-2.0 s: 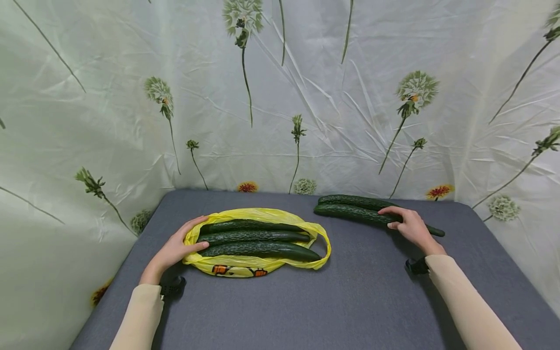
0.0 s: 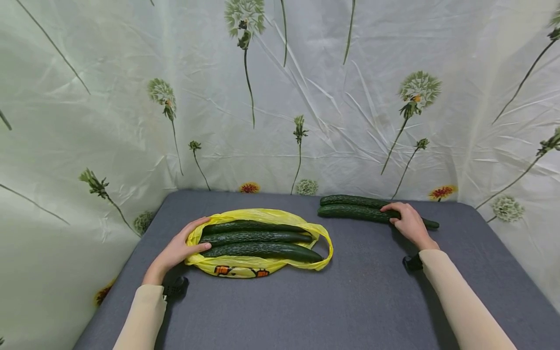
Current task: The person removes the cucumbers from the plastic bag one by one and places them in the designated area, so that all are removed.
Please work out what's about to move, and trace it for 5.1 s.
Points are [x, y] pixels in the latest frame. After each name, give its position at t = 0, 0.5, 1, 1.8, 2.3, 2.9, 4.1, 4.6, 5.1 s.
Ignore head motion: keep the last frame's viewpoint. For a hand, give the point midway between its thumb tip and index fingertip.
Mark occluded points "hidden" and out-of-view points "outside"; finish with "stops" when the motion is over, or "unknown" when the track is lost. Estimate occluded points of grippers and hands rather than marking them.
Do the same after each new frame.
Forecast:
right hand: [386, 216] [377, 214] [364, 217] [345, 225] [337, 228] [309, 231] [259, 246] [254, 249] [253, 252]

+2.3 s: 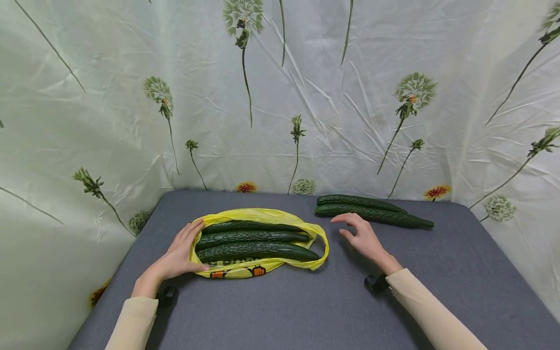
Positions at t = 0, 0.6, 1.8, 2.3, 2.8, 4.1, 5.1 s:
right hand: [334, 227] [307, 231] [257, 245] [251, 249] [251, 251] [249, 248] [259, 244]

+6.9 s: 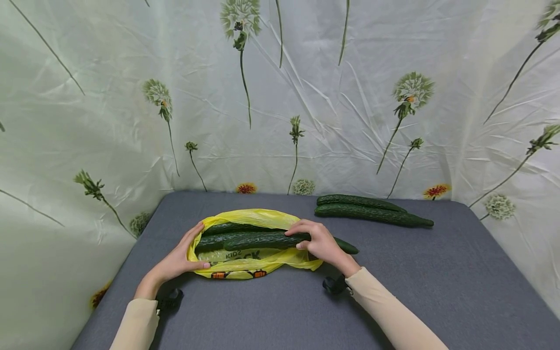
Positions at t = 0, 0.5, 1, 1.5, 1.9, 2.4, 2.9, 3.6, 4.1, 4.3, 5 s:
long curved green cucumber: [291, 240] [303, 238] [315, 235] [324, 234] [335, 232] [345, 231] [353, 230] [363, 229] [371, 230] [374, 229] [383, 229]
right hand: [288, 241] [299, 240] [310, 238] [319, 237] [329, 236] [340, 234] [348, 233] [357, 232] [364, 231] [368, 232] [376, 231]

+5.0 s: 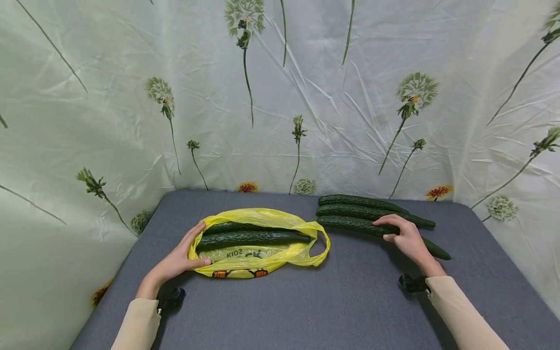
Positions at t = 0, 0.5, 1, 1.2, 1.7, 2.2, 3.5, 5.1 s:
right hand: [378, 231] [379, 230] [379, 228] [380, 228] [380, 226] [380, 226] [352, 226] [285, 244]

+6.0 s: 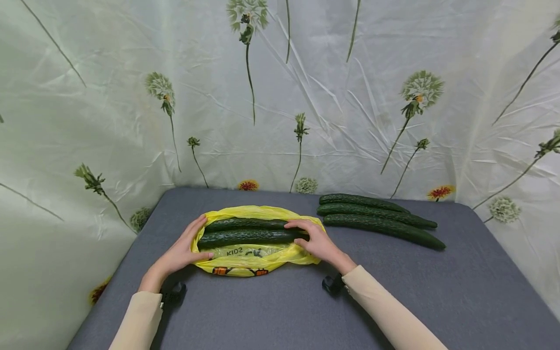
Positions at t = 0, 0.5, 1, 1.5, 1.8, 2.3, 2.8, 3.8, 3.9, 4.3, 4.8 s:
right hand: [286, 235] [288, 230] [284, 229] [280, 231] [271, 231] [254, 236] [249, 239] [247, 239] [247, 240] [246, 239] [252, 235]

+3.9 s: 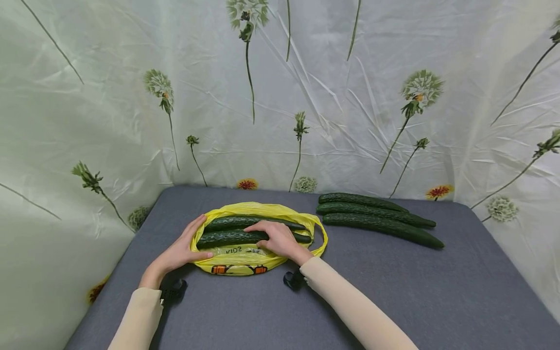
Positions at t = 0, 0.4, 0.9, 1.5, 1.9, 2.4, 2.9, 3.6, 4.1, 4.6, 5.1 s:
green cucumber with narrow tip: [253, 236] [254, 238] [257, 236] [265, 233] [275, 233] [284, 231] [295, 232] [306, 233] [316, 234] [324, 233] [334, 233]
right hand: [246, 239] [246, 238] [251, 235] [263, 233] [271, 233] [281, 232] [292, 233] [303, 234] [311, 236] [320, 235] [329, 235]

